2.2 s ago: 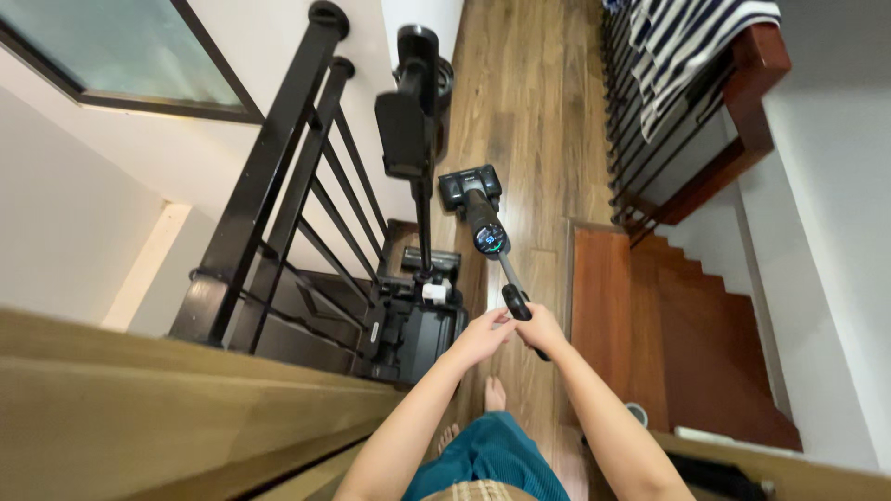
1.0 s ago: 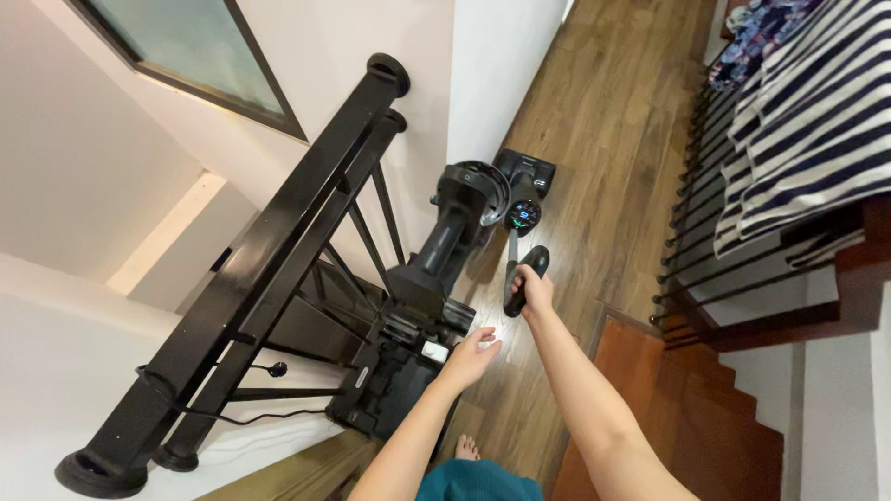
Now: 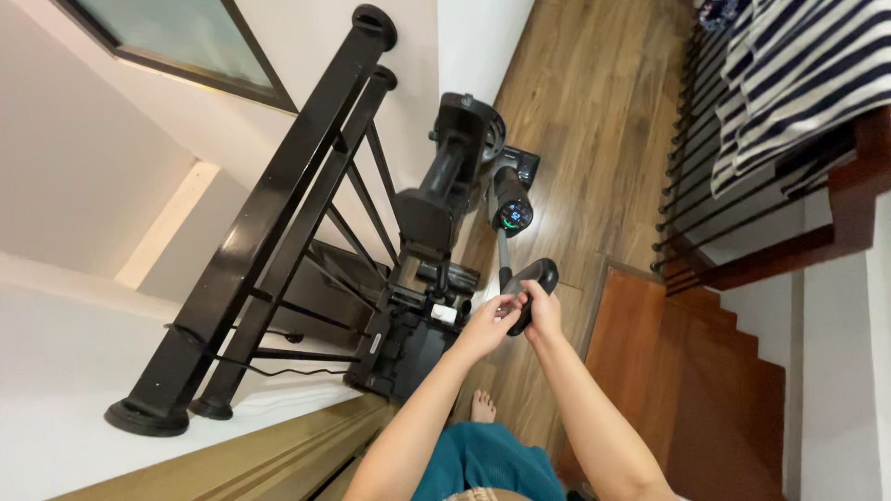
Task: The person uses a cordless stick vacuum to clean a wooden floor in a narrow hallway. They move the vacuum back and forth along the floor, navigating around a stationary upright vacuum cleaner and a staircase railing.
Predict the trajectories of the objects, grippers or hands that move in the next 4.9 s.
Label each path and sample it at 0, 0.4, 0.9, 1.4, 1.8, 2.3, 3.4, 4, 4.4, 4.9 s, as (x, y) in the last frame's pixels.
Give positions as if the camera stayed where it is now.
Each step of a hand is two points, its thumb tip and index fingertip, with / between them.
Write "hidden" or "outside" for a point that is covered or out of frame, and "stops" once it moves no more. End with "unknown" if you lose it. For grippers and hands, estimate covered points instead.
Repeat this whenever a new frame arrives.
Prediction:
black cordless stick vacuum with round lit display: (515, 216) (497, 266) (497, 262) (532, 161) (542, 134) (546, 177) (524, 319) (549, 254) (571, 173) (576, 178)
left hand: (517, 315)/(512, 300) (505, 362)/(504, 353) (497, 326)/(503, 340) (533, 234)/(525, 222) (542, 225)/(532, 208) (555, 281)/(547, 265) (539, 414)/(550, 407) (547, 338)/(553, 313) (562, 274)/(557, 249) (559, 283)/(558, 265)
right hand: (525, 281)/(528, 287) (508, 341)/(507, 341) (503, 328)/(502, 343) (530, 212)/(532, 216) (543, 188)/(544, 193) (565, 238)/(567, 243) (537, 421)/(535, 415) (550, 321)/(549, 322) (569, 228)/(571, 233) (573, 238)/(575, 241)

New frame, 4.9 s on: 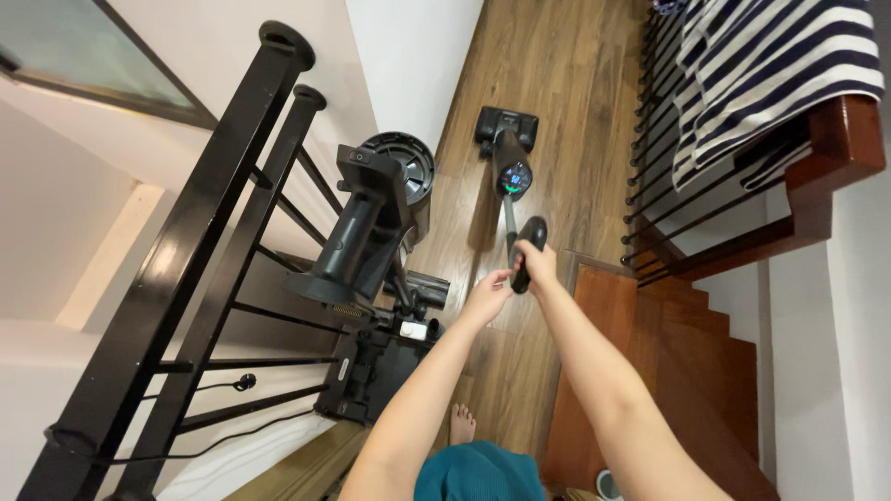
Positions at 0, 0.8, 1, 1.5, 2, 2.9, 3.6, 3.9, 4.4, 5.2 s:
black cordless stick vacuum with round lit display: (515, 178) (481, 339) (470, 390) (461, 489) outside outside outside outside outside outside
left hand: (509, 290)/(507, 271) (486, 453)/(495, 447) outside/(485, 497) outside outside outside outside outside outside outside
right hand: (518, 242)/(521, 245) (480, 449)/(484, 451) outside outside outside outside outside outside outside outside

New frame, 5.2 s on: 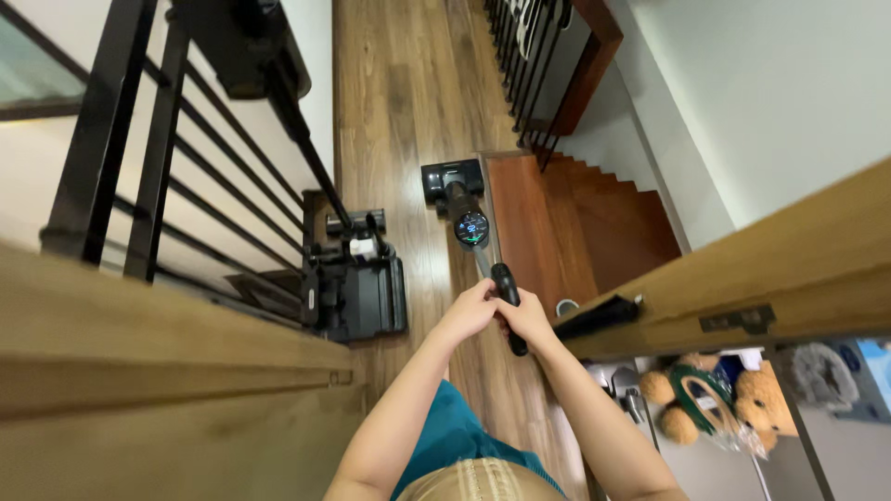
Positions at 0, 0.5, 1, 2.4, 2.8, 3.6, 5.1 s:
black cordless stick vacuum with round lit display: (471, 227) (462, 147) (460, 134) (477, 331) (437, 422) (510, 290) (538, 261)
left hand: (495, 301)/(499, 291) (482, 216)/(487, 213) (476, 221)/(479, 208) (480, 459)/(482, 389) outside/(431, 477) (508, 406)/(524, 348) (546, 379)/(557, 342)
right hand: (492, 301)/(493, 304) (479, 213)/(481, 218) (470, 203)/(474, 204) (468, 403)/(475, 411) (416, 473)/(418, 480) (514, 348)/(514, 348) (541, 356)/(549, 348)

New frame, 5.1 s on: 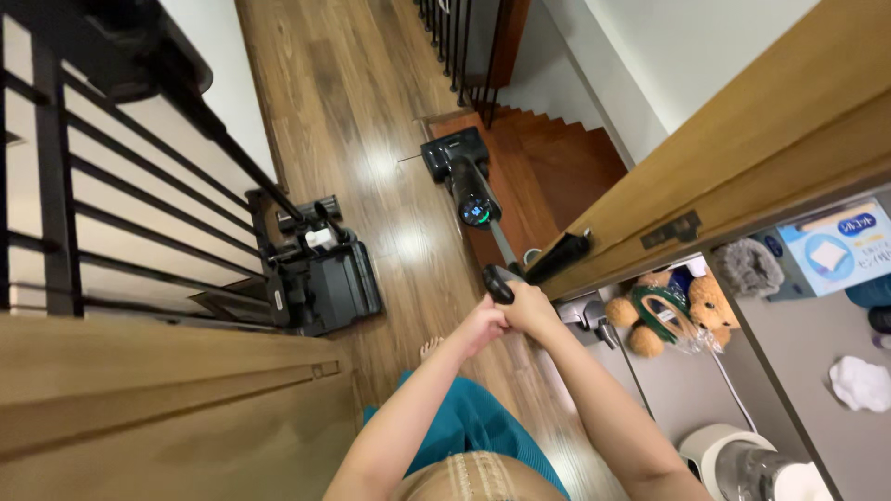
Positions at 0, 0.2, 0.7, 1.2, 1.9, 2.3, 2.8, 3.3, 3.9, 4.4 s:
black cordless stick vacuum with round lit display: (476, 210) (487, 249) (499, 341) (492, 323) (499, 203) (498, 183) (505, 209) (510, 290) (513, 325) (496, 227)
left hand: (503, 325)/(509, 287) (509, 368)/(521, 327) (509, 461)/(532, 424) (503, 435)/(517, 397) (529, 310)/(528, 279) (526, 286)/(524, 260) (530, 324)/(534, 291) (530, 417)/(537, 378) (533, 453)/(539, 412) (518, 339)/(515, 308)
right hand: (494, 303)/(502, 294) (504, 351)/(516, 337) (505, 442)/(508, 441) (502, 415)/(502, 409) (524, 290)/(530, 281) (519, 267)/(525, 262) (528, 303)/(533, 291) (526, 399)/(532, 383) (528, 447)/(531, 431) (515, 319)/(517, 309)

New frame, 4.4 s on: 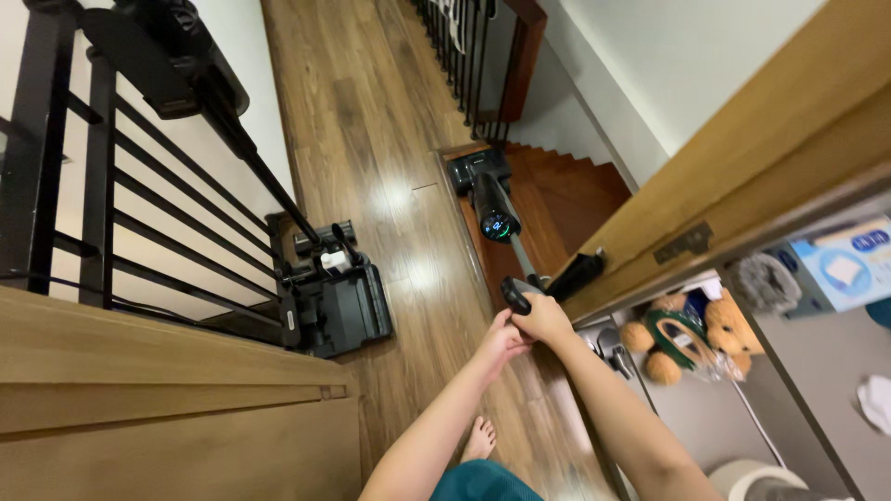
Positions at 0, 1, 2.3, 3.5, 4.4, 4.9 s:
black cordless stick vacuum with round lit display: (497, 225) (487, 292) (493, 329) (461, 133) (454, 107) (441, 86)
left hand: (518, 336)/(516, 307) (470, 416)/(477, 387) (475, 401)/(504, 407) (461, 203)/(482, 206) (459, 178)/(480, 178) (455, 141)/(472, 148)
right hand: (515, 315)/(518, 306) (473, 398)/(484, 384) (489, 455)/(491, 431) (481, 211)/(481, 204) (478, 178)/(477, 171) (459, 152)/(464, 155)

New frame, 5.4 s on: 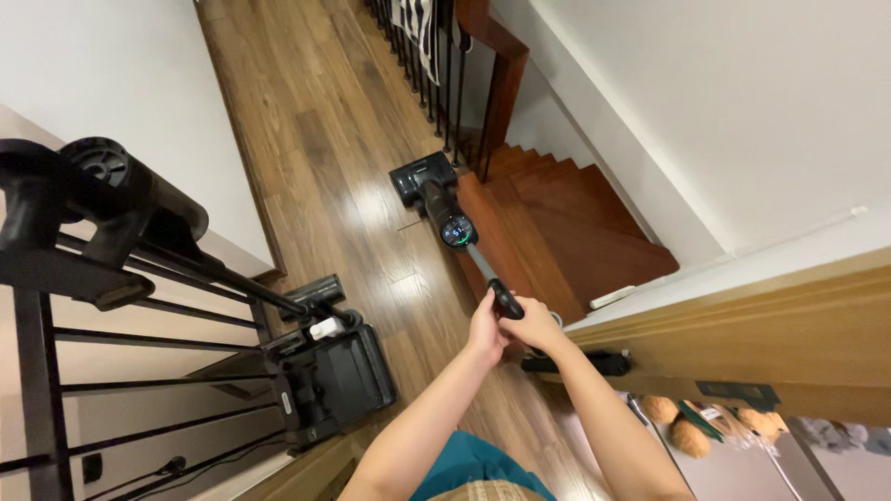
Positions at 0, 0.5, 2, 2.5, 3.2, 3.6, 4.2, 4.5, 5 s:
black cordless stick vacuum with round lit display: (457, 230) (452, 219) (407, 82) (411, 95) (433, 140) (448, 178) (454, 190) (436, 146) (408, 88)
left hand: (490, 289)/(511, 293) (485, 283)/(506, 286) (429, 149)/(440, 153) (428, 171)/(442, 176) (441, 198)/(459, 204) (463, 228)/(479, 239) (470, 226)/(489, 239) (456, 190)/(474, 203) (432, 138)/(447, 147)
right hand: (501, 321)/(503, 312) (495, 311)/(498, 305) (434, 151)/(442, 152) (437, 172)/(440, 167) (452, 214)/(454, 209) (476, 250)/(477, 251) (486, 252)/(487, 253) (469, 211)/(468, 212) (441, 150)/(443, 151)

